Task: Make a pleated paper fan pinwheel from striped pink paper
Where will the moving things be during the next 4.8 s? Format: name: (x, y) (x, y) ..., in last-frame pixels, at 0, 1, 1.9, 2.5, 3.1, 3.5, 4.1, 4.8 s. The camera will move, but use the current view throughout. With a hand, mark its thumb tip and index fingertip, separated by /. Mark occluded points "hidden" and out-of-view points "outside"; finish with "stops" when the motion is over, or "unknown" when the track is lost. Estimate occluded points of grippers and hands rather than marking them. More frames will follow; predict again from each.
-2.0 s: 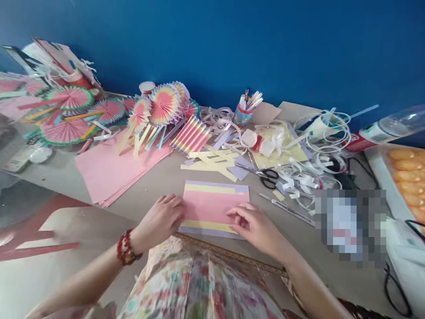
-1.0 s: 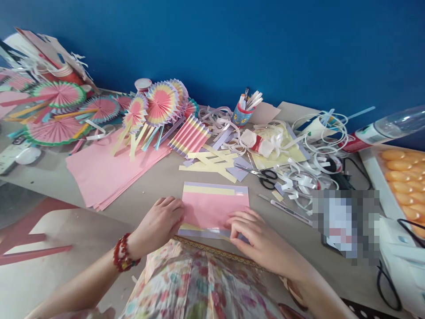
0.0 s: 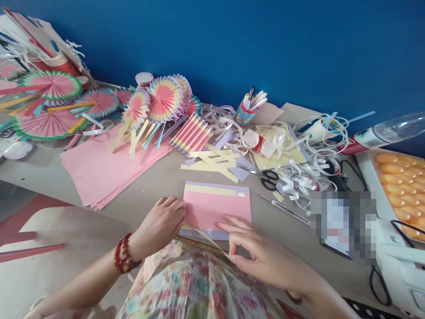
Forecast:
long yellow paper strip: (209, 238) (212, 239) (203, 253) (185, 256) (210, 228) stops
left hand: (185, 216)/(184, 221) (177, 222)/(205, 219) (179, 220)/(202, 222) (184, 223)/(202, 214) (186, 224)/(201, 218) (193, 232)/(197, 218) (192, 230)/(193, 219) (184, 221)/(190, 220)
right hand: (234, 255)/(236, 262) (233, 247)/(236, 253) (215, 257)/(218, 259) (189, 249)/(189, 249) (227, 220)/(232, 224) (227, 223)/(231, 226) (238, 227)/(242, 231) (237, 228)/(240, 233)

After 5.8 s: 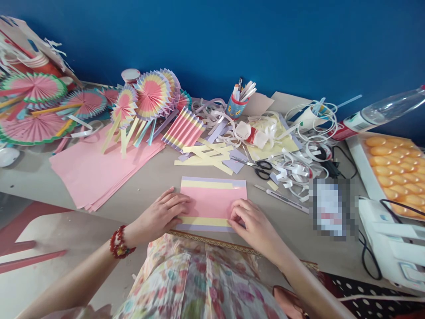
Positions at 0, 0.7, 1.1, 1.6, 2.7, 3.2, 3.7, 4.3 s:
pink paper sheet with striped edges: (211, 203) (211, 203) (215, 204) (217, 205) (217, 207) (221, 207) (215, 206) (215, 206)
left hand: (181, 216)/(186, 215) (187, 222)/(200, 212) (188, 252)/(197, 216) (184, 253)/(193, 220) (178, 234)/(185, 209) (180, 232)/(188, 205) (181, 220)/(190, 197) (179, 215)/(189, 198)
right hand: (234, 218)/(234, 223) (239, 223)/(231, 221) (232, 237)/(225, 222) (232, 237)/(226, 221) (241, 225)/(228, 212) (259, 187)/(249, 182) (259, 166)/(252, 165) (213, 159)/(210, 157)

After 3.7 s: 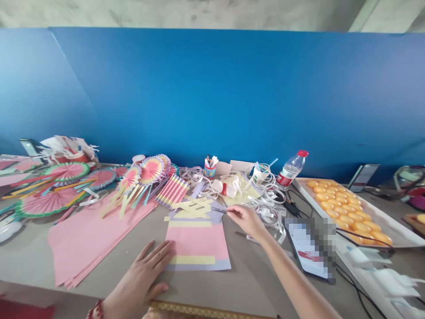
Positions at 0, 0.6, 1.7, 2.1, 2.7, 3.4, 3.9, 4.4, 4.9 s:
short yellow paper strip: hidden (191, 208) (223, 245) (230, 259) (218, 245) stops
left hand: (167, 285)/(176, 251) (166, 279)/(176, 253) (178, 265)/(191, 247) (193, 278)/(205, 247) (200, 257)/(207, 248) stops
right hand: (230, 212)/(226, 212) (197, 212)/(194, 210) (227, 242)/(230, 250) (235, 254)/(235, 261) (223, 242)/(224, 245) (224, 242)/(223, 245) stops

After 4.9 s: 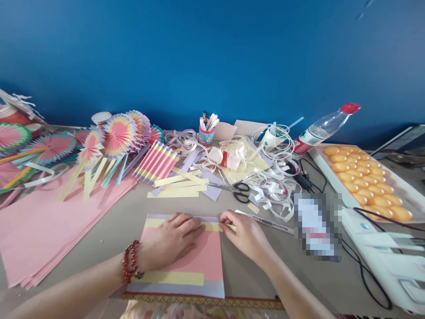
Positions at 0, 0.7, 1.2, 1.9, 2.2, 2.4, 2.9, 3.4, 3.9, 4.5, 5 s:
short yellow paper strip: (212, 227) (213, 227) (224, 228) (212, 228) stops
left hand: (193, 242)/(203, 230) (198, 249)/(208, 230) (205, 252)/(219, 233) (202, 226)/(215, 225) (190, 234)/(218, 227) (190, 234)/(218, 228) (192, 233)/(215, 228) stops
right hand: (225, 224)/(222, 225) (224, 224)/(223, 225) (226, 223)/(223, 222) (230, 227)/(223, 230) (231, 239)/(217, 229) (230, 240)/(217, 231) (232, 237)/(219, 226) (229, 239)/(218, 227) stops

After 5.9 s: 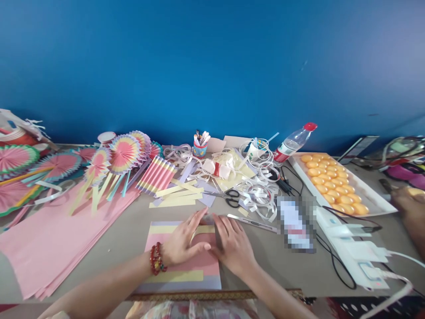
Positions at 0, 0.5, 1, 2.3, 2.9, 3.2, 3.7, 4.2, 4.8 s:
pink paper sheet with striped edges: (181, 253) (181, 253) (181, 253) (181, 253) (182, 252) (186, 234) stops
short yellow paper strip: (205, 229) (230, 225) (233, 232) (217, 250) (226, 250) (224, 250) (217, 252) stops
left hand: (210, 245)/(208, 209) (206, 242)/(214, 231) (209, 244)/(216, 229) (209, 246)/(203, 252) (197, 278)/(210, 262) (201, 254)/(212, 246) (201, 258)/(208, 254) stops
right hand: (208, 240)/(212, 215) (231, 221)/(229, 214) (243, 229)/(241, 230) (230, 247)/(224, 241) (232, 248)/(229, 251) (229, 247)/(227, 250) (221, 247)/(222, 251) stops

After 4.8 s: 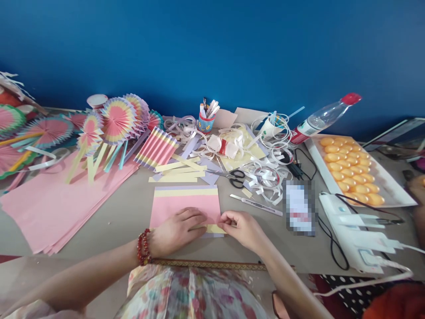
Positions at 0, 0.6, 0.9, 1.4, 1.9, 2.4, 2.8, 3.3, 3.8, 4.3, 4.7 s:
left hand: (200, 233)/(207, 230) (199, 233)/(211, 228) (199, 233)/(210, 227) (199, 234)/(209, 228) (198, 234)/(209, 228) (199, 234)/(209, 228) (200, 234)/(209, 230) (199, 235)/(209, 231) (198, 239)/(212, 233) (204, 238)/(213, 234) (217, 235)/(212, 228)
right hand: (220, 224)/(221, 228) (221, 223)/(221, 228) (221, 224)/(221, 228) (227, 223)/(225, 224) (227, 223)/(226, 224) (228, 223)/(226, 224) (231, 222)/(228, 222) (240, 236)/(231, 225) (235, 232)/(228, 215) (234, 233)/(230, 224) (224, 236)/(218, 230)

